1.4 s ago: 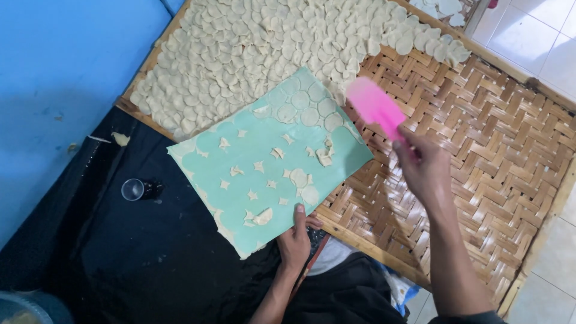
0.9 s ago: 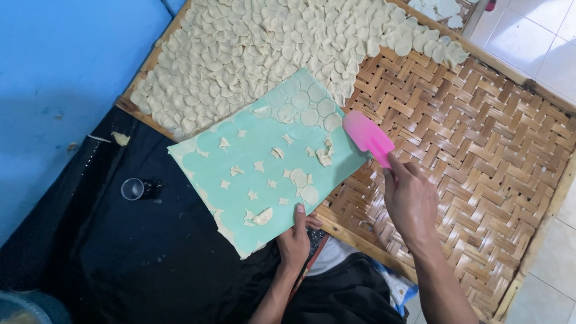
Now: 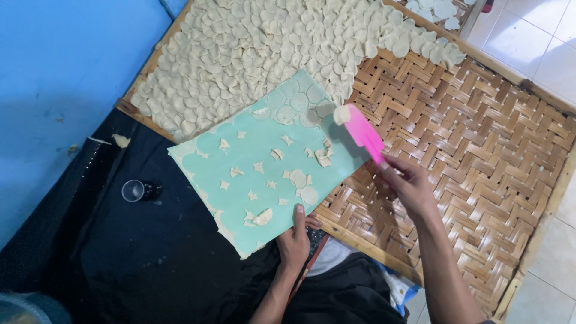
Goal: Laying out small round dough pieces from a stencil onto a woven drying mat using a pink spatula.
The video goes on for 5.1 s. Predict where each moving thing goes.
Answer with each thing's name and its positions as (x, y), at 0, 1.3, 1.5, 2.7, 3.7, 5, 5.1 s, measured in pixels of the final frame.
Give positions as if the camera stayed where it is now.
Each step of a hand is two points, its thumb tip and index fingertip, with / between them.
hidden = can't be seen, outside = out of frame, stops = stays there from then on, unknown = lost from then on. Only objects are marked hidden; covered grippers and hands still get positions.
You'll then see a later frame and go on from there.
mint green stencil sheet: (268, 163) (273, 159) (282, 171) (254, 165) (251, 155) stops
pink spatula: (365, 135) (446, 100) (438, 133) (366, 187) (359, 186) (371, 153) (383, 132)
round dough piece: (279, 97) (302, 93) (345, 131) (320, 173) (320, 173) (348, 130) (358, 112)
round dough piece: (300, 102) (324, 103) (360, 155) (309, 197) stops
round dough piece: (285, 114) (304, 111) (336, 149) (299, 179) stops
left hand: (301, 209)/(311, 211) (287, 221)/(289, 208) (244, 217)/(255, 195) (230, 206)/(212, 172) (230, 202)/(214, 171) stops
right hand: (383, 166)/(379, 157) (440, 149)/(453, 126) (438, 185)/(452, 161) (385, 226)/(390, 203) (376, 224)/(379, 202) (391, 190)/(386, 176) (402, 168)/(397, 156)

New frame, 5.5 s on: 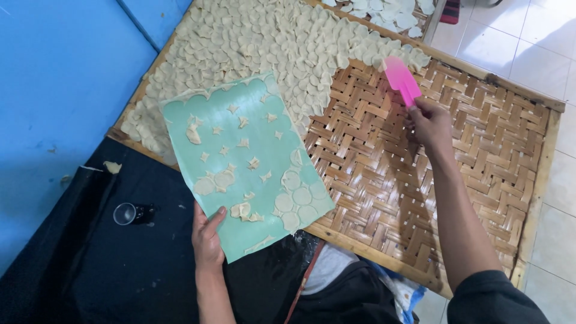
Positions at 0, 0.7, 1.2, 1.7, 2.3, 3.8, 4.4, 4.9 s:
pink spatula: (403, 82) (413, 76) (419, 71) (349, 184) (340, 202) (421, 85) (333, 175) (324, 181)
round dough piece: (302, 196) (302, 196) (302, 196) (302, 196) (302, 196) (401, 68) stops
right hand: (411, 107)/(408, 102) (419, 105)/(422, 96) (429, 108)/(432, 87) (375, 210)/(373, 193) (367, 224)/(365, 210) (427, 114)/(432, 100) (362, 196)/(360, 181) (349, 202)/(348, 187)

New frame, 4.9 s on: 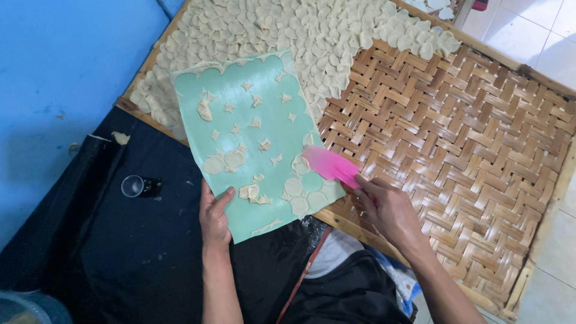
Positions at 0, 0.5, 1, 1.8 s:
pink spatula: (335, 167) (336, 174) (348, 176) (450, 75)
round dough piece: (301, 165) (305, 167) (321, 168) (440, 53)
right hand: (360, 191)/(359, 175) (365, 197)/(361, 183) (387, 199)/(373, 191) (455, 101)/(461, 92)

